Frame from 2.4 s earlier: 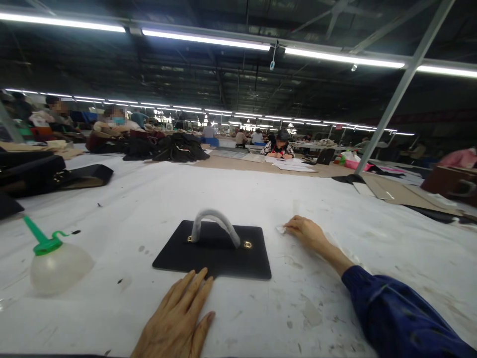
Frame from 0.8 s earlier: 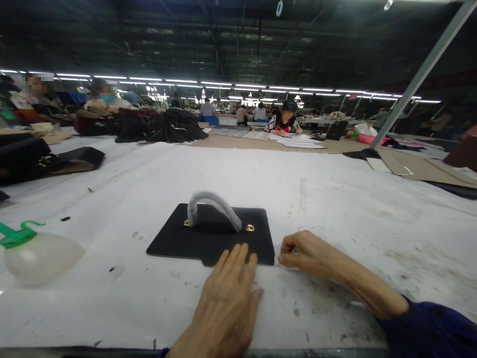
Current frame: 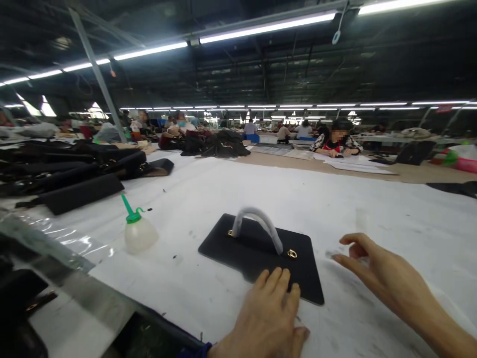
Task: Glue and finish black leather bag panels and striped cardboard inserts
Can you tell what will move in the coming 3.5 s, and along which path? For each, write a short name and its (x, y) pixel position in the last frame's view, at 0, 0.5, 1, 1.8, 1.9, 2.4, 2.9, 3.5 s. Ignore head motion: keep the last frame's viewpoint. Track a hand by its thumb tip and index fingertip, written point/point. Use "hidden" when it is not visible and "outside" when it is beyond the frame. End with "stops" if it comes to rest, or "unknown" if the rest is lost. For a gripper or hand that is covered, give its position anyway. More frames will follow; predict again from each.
small white wiping pad: (331, 255) (331, 255) (309, 243) (284, 230) (285, 235) (287, 236) (293, 237) (299, 243)
left hand: (309, 329)/(299, 283) (309, 328)/(290, 277) stops
right hand: (336, 252)/(340, 249) (318, 258)/(311, 249) (351, 269)/(354, 247) (289, 232)/(291, 235) (292, 234)/(292, 237) (300, 240)/(291, 243) (306, 236)/(297, 239) (305, 244)/(297, 242)

